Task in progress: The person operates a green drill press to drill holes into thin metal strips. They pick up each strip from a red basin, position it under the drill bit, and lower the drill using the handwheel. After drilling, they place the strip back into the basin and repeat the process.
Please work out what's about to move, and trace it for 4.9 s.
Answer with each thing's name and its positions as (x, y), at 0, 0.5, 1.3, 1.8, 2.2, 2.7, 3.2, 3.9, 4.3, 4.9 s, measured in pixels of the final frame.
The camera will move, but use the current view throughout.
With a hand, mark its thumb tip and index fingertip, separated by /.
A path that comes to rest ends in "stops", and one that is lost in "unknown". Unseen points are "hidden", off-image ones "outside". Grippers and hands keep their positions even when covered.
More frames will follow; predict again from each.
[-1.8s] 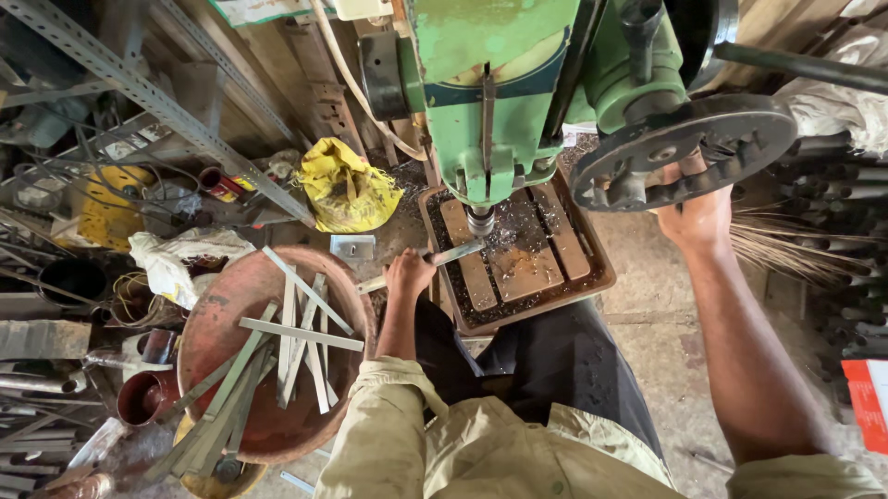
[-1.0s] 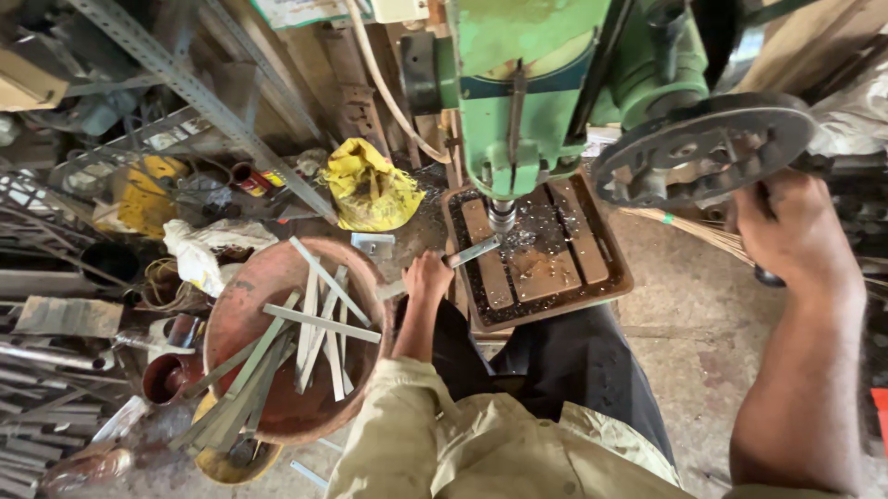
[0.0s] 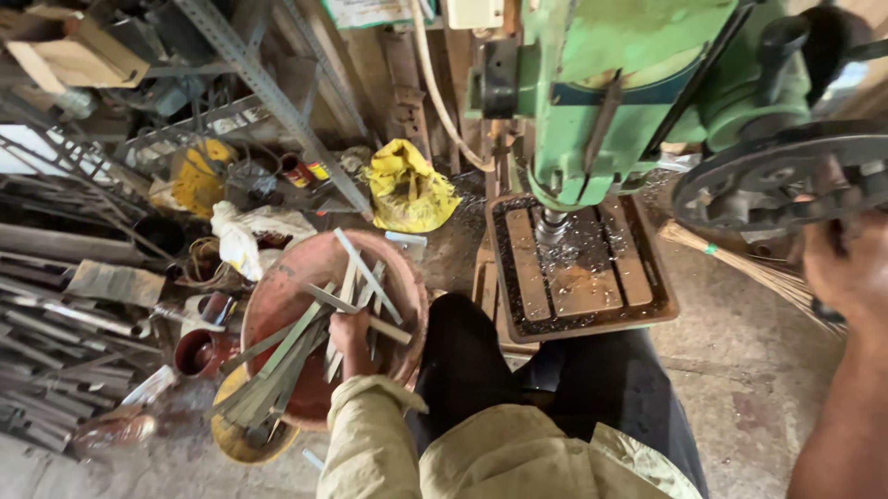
flat metal strip: (358, 313) (426, 263) (469, 272) (470, 276) stops
black drill press handwheel: (788, 177) (796, 182) (787, 189) (789, 193) (799, 190) (804, 193) (810, 200) (757, 201) (725, 198) (732, 198)
left hand: (364, 305)/(346, 314) (438, 280)/(426, 269) (498, 265)/(490, 268) (501, 269)/(490, 268) (501, 270)/(478, 272) (505, 270)/(478, 274) (498, 271)/(477, 273) (501, 272)/(472, 270) stops
right hand: (791, 204)/(799, 170) (800, 209)/(808, 170) (793, 209)/(788, 204) (792, 211)/(791, 209) (789, 206)/(786, 201) (781, 199)/(779, 186) (769, 205)/(764, 202) (780, 201)/(795, 153) (761, 197)/(773, 182) (762, 194)/(783, 158)

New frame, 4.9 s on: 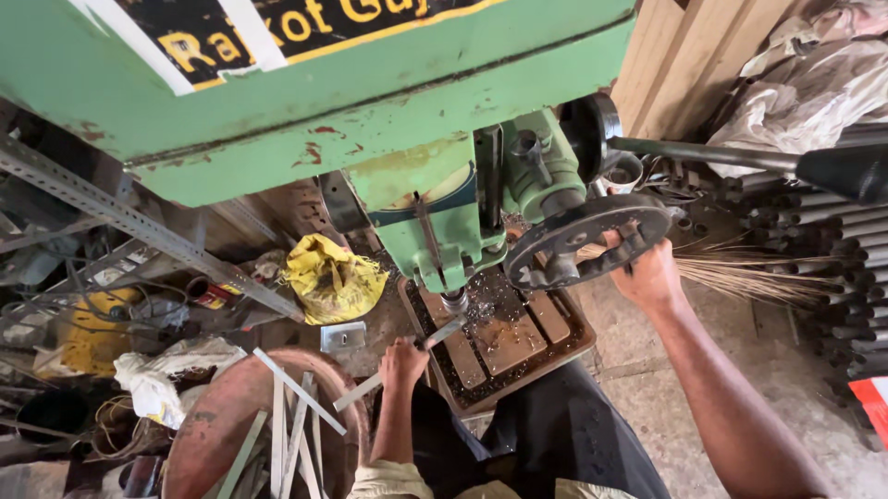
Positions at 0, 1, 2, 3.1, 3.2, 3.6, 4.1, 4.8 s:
flat metal strip: (401, 362) (395, 358) (347, 407) (394, 354) stops
black drill press handwheel: (588, 241) (578, 240) (593, 232) (608, 237) (612, 237) stops
left hand: (432, 339)/(404, 346) (423, 338)/(407, 345) (341, 400)/(343, 397) (403, 345)/(390, 344) (404, 347)/(386, 346) (405, 348)/(387, 347) (403, 352)/(389, 359) (423, 335)/(402, 342)
right hand: (609, 233)/(613, 201) (600, 230)/(603, 222) (645, 246)/(640, 243) (625, 244)/(630, 254) (624, 245)/(627, 247) (622, 246)/(622, 239) (610, 241)/(612, 238) (605, 241)/(605, 236)

